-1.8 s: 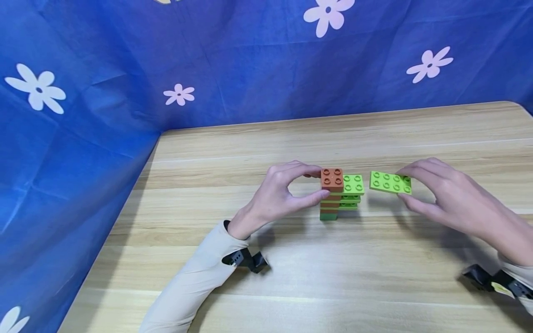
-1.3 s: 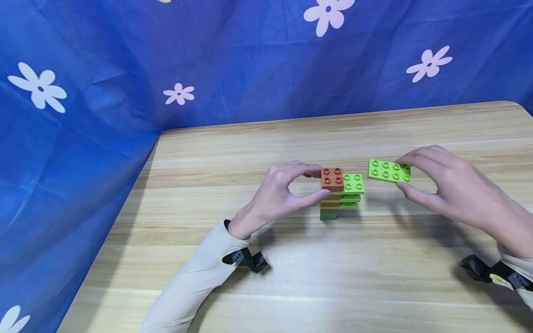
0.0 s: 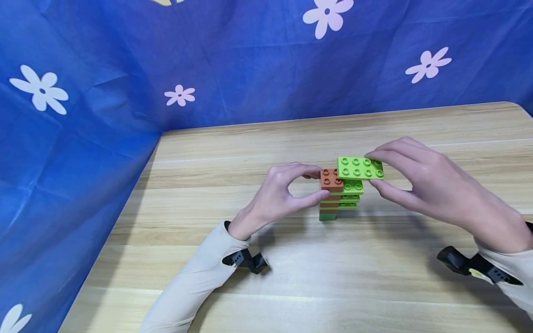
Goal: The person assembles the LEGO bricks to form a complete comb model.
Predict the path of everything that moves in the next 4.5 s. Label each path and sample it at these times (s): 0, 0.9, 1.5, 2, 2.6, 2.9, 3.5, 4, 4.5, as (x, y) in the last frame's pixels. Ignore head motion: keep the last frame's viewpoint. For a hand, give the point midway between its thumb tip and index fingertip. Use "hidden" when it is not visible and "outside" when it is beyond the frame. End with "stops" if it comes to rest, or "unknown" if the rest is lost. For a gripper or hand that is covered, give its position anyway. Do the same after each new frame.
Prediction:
lime green 2x4 LEGO plate: (361, 168) (347, 172) (343, 174) stops
right hand: (356, 171) (342, 174) (338, 175) stops

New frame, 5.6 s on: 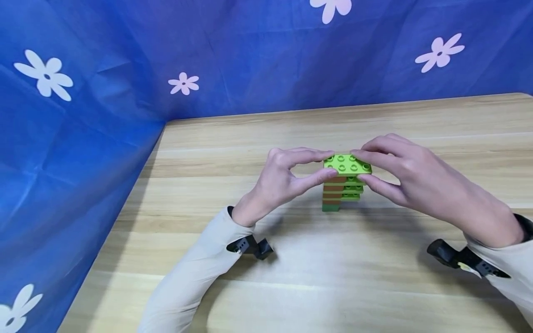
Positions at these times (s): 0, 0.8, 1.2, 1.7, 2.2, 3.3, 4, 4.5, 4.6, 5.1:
lime green 2x4 LEGO plate: (347, 165) (346, 165) (346, 163) (346, 163) (346, 164) (346, 163) (348, 152) (345, 150) (345, 152) (342, 154)
left hand: (321, 166) (320, 165) (318, 166) (314, 177) (311, 173) (313, 181) (316, 167) stops
right hand: (342, 166) (341, 164) (346, 166) (348, 172) (352, 168) (350, 174) (351, 165) (344, 166) (344, 168) (340, 170)

